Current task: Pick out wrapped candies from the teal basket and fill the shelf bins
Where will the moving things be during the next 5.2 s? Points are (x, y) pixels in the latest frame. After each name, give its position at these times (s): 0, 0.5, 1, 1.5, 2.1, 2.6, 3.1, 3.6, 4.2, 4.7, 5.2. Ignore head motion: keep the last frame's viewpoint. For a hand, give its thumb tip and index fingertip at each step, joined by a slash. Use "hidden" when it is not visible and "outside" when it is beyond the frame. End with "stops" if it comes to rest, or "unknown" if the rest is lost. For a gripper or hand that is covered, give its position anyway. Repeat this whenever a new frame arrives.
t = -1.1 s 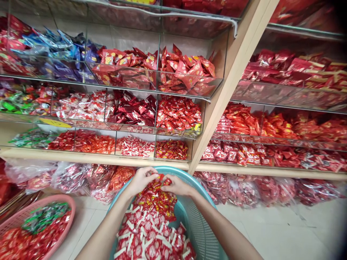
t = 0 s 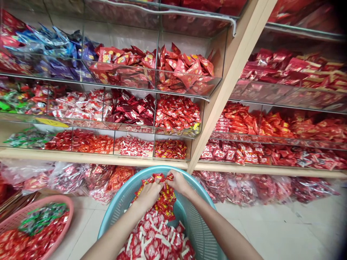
left hand: (156, 193)/(162, 189) (159, 194)/(159, 194) (159, 189)/(156, 190) (159, 187)/(156, 189) (146, 168)/(143, 167) (146, 168)/(144, 172) (147, 168)/(145, 171) (146, 168)/(144, 172) (168, 185)/(171, 184) (166, 173)/(165, 171) (154, 171)/(151, 168)
right hand: (167, 181)/(167, 177) (166, 181)/(164, 175) (169, 182)/(163, 172) (168, 184)/(163, 173) (166, 185)/(166, 178) (166, 187)/(167, 182) (165, 188)/(168, 185) (168, 174)/(171, 175) (174, 167)/(176, 164) (174, 167)/(176, 164) (170, 175)/(171, 169)

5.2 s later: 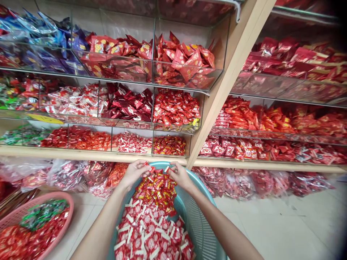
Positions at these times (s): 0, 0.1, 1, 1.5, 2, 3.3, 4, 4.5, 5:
left hand: (152, 167)/(150, 164) (152, 168)/(148, 165) (158, 171)/(153, 168) (162, 172)/(159, 171) (142, 162)/(141, 158) (147, 166)/(144, 167) stops
right hand: (169, 171)/(169, 165) (169, 172)/(168, 169) (168, 171)/(164, 165) (162, 179)/(160, 171) (170, 186)/(173, 182) (176, 150)/(178, 150) (175, 151)/(173, 142) (176, 148)/(172, 142) (177, 146)/(173, 143)

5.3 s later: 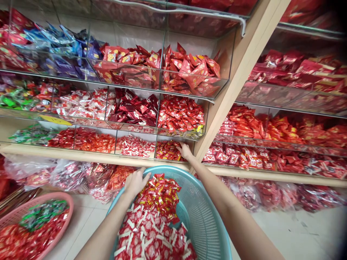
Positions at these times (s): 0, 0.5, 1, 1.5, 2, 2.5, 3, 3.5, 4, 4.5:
handful of red and gold candies: (178, 151) (173, 161) (167, 183) (165, 183) (167, 183) (168, 182) hidden hidden hidden hidden
right hand: (177, 147)/(175, 142) (168, 157)/(168, 157) (160, 179)/(161, 184) (158, 177)/(162, 184) unknown

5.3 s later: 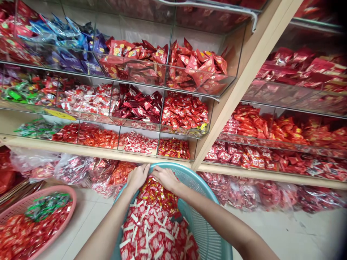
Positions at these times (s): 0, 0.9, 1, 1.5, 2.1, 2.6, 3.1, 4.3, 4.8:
right hand: (153, 176)/(152, 178) (184, 180)/(183, 181) (183, 183)/(182, 184) (182, 192)/(176, 182) (179, 192)/(178, 189) (182, 194)/(179, 191) (183, 193)/(180, 189) unknown

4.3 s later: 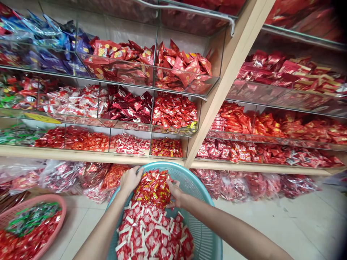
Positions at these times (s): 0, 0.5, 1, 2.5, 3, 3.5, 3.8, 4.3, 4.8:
teal plastic basket: (164, 221) (164, 221) (162, 224) (164, 215) (164, 215) (164, 215) (169, 202) (169, 197) (167, 197)
left hand: (143, 168)/(140, 168) (143, 168)/(140, 168) (130, 177)/(128, 180) (152, 187)/(153, 186) (154, 181)/(154, 179) (157, 180)/(158, 181) (150, 165)/(150, 160) (135, 170)/(135, 165) (129, 173)/(129, 166)

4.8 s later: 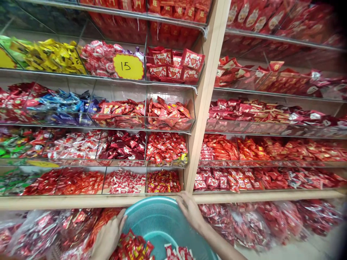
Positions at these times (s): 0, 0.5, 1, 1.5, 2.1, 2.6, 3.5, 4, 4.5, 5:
teal plastic basket: (162, 246) (159, 248) (160, 251) outside outside outside outside outside outside outside
small red wrapped candy: hidden hidden (172, 152) (164, 195) (152, 233) (152, 236) (158, 235) (168, 240) (169, 247) (170, 243)
left hand: (124, 218)/(124, 209) (123, 218)/(124, 209) (125, 218)/(125, 210) (127, 218)/(126, 210) (127, 218)/(127, 210) (127, 217)/(127, 209) (127, 218)/(127, 210) (127, 217)/(127, 210) (127, 218)/(127, 211) (144, 204)/(138, 198)
right hand: (179, 198)/(175, 195) (165, 157)/(168, 154) (170, 152)/(170, 154) (160, 195)/(160, 198) (158, 240)/(156, 237) (156, 237)/(151, 232) (160, 246)/(158, 232) (171, 252)/(165, 233) outside/(167, 228) (167, 171)/(166, 162)

